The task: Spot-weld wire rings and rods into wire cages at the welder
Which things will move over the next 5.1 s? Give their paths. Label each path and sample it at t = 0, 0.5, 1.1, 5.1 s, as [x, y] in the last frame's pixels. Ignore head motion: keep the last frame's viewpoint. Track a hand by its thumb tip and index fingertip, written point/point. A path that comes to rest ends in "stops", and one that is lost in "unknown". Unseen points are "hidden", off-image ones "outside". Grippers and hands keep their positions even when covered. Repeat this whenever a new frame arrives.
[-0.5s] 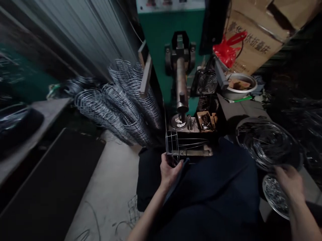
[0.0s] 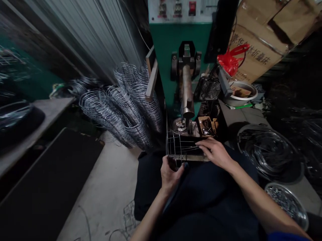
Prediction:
curved wire cage: [182, 147] [179, 142] [175, 138] [177, 156]
left hand: [183, 163]/[173, 158] [182, 157]/[172, 155] [178, 150]/[168, 149] [179, 171]/[162, 153]
right hand: [201, 146]/[196, 145] [198, 142]/[190, 140] [191, 134]/[186, 134] unknown

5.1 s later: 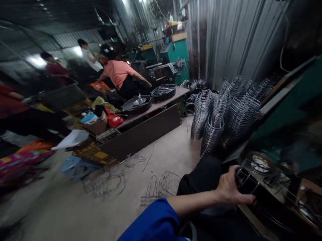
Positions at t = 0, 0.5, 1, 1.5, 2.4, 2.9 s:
curved wire cage: [262, 186] [252, 180] [282, 177] [303, 185] [297, 164] [297, 162]
left hand: [257, 202]/[242, 168] [261, 207]/[243, 169] [258, 191]/[244, 167] [264, 198]/[250, 174] [262, 184]/[246, 164] [262, 181]/[247, 161]

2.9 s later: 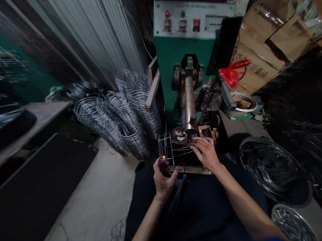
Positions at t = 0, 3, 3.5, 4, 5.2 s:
curved wire cage: [174, 150] hidden hidden [114, 201] [114, 201]
curved wire cage: hidden hidden [220, 216] [207, 209] [184, 192]
bent wire rod: hidden hidden hidden [266, 175] [190, 189]
right hand: [193, 146]/[190, 145] [294, 210]/[294, 210] [265, 177]/[268, 178] [267, 175]/[266, 174] [190, 193]/[190, 188]

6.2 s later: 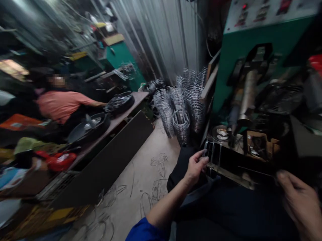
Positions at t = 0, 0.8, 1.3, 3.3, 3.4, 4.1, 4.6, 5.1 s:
curved wire cage: [224, 161] [232, 151] [231, 145] [228, 139] [226, 141] [230, 146] [230, 149] [230, 145]
bent wire rod: [247, 167] [239, 153] [238, 144] hidden hidden hidden hidden hidden
bent wire rod: hidden hidden hidden hidden outside outside [243, 147] [241, 144]
left hand: [208, 158]/[207, 151] [221, 148]/[216, 142] [222, 141]/[217, 136] [226, 140]/[223, 137] [224, 142]/[221, 139] [222, 149]/[218, 142] [220, 151]/[217, 146] [222, 146]/[219, 143]
right hand: [282, 176]/[281, 178] [259, 153]/[272, 166] [256, 144]/[268, 155] outside outside outside [264, 150]/[273, 162] [263, 145]/[273, 155]

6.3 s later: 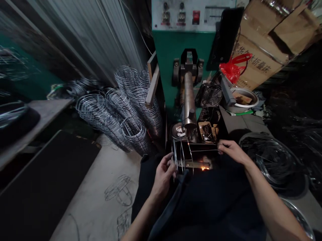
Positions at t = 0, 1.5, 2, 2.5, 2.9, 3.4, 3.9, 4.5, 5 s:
curved wire cage: [188, 155] [186, 144] [187, 144] [188, 144] [192, 142] [186, 141] [186, 138] [193, 143] [200, 198]
left hand: [175, 164]/[175, 154] [182, 153]/[173, 140] [182, 150]/[173, 139] [182, 148]/[174, 137] [181, 148]/[176, 139] [181, 145]/[174, 137] [180, 141]/[173, 134] [182, 150]/[178, 144] [182, 169]/[183, 166]
right hand: [216, 145]/[220, 150] [203, 138]/[213, 142] [201, 134]/[212, 139] [202, 132]/[212, 137] [213, 136]/[213, 137] [200, 136]/[205, 140] [200, 132]/[205, 136] [217, 138]/[215, 132] [197, 163]/[194, 163]

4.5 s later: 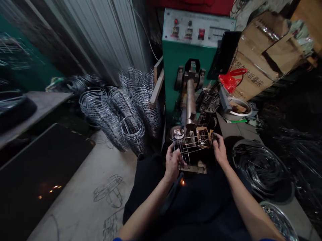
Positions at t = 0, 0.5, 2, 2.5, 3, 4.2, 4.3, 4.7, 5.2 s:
curved wire cage: [191, 145] [195, 198] [191, 180] [192, 179] [192, 179] [191, 170] [192, 164] [183, 156] [178, 148]
left hand: [181, 150]/[177, 144] [179, 169]/[180, 166] [177, 141]/[178, 145] [177, 142]/[178, 145] [178, 143]/[178, 146] [190, 184]/[182, 179] [190, 180]/[180, 177] [184, 170]/[174, 169] [180, 160]/[170, 161]
right hand: [213, 141]/[212, 136] [194, 163]/[191, 164] [196, 141]/[195, 142] [196, 141]/[195, 144] [196, 144]/[199, 151] [272, 207]/[272, 208] [263, 187]/[261, 187] [200, 157]/[195, 156] [193, 149]/[190, 147]

